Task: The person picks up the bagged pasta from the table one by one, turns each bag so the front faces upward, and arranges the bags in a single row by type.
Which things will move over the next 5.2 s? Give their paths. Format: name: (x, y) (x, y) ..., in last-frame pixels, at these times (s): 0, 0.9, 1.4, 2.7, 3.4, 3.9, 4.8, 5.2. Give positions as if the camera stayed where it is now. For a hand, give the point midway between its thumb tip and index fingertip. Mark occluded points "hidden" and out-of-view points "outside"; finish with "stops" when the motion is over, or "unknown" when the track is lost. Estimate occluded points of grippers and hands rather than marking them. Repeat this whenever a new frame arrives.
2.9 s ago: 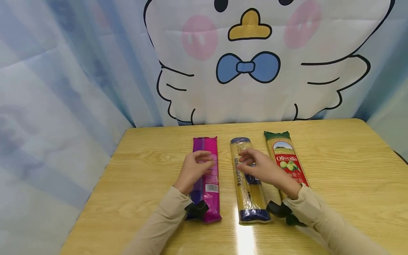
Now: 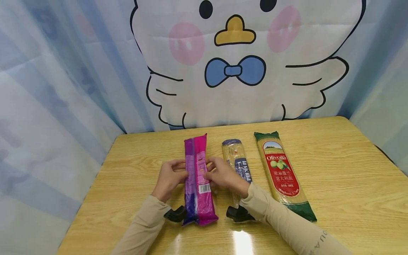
pink and purple spaghetti bag: (198, 178) (201, 172) (201, 171) (203, 170) (204, 171) (206, 171) (205, 170) (203, 169)
left hand: (190, 166) (196, 155) (196, 155) (197, 154) (197, 154) (197, 153) (201, 153) (197, 153)
right hand: (204, 169) (201, 163) (196, 167) (208, 162) (211, 162) (210, 162) stops

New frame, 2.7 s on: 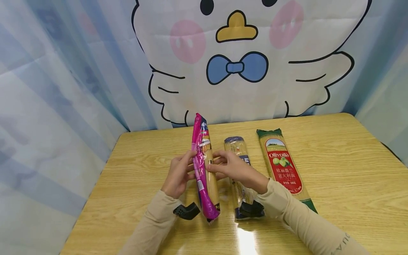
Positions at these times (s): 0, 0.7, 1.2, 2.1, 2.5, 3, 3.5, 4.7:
pink and purple spaghetti bag: (205, 168) (206, 168) (207, 168) (207, 168) (204, 167) (205, 168) (205, 170) (197, 174)
left hand: (199, 152) (199, 151) (199, 151) (203, 150) (198, 150) (197, 150) (196, 151) (187, 156)

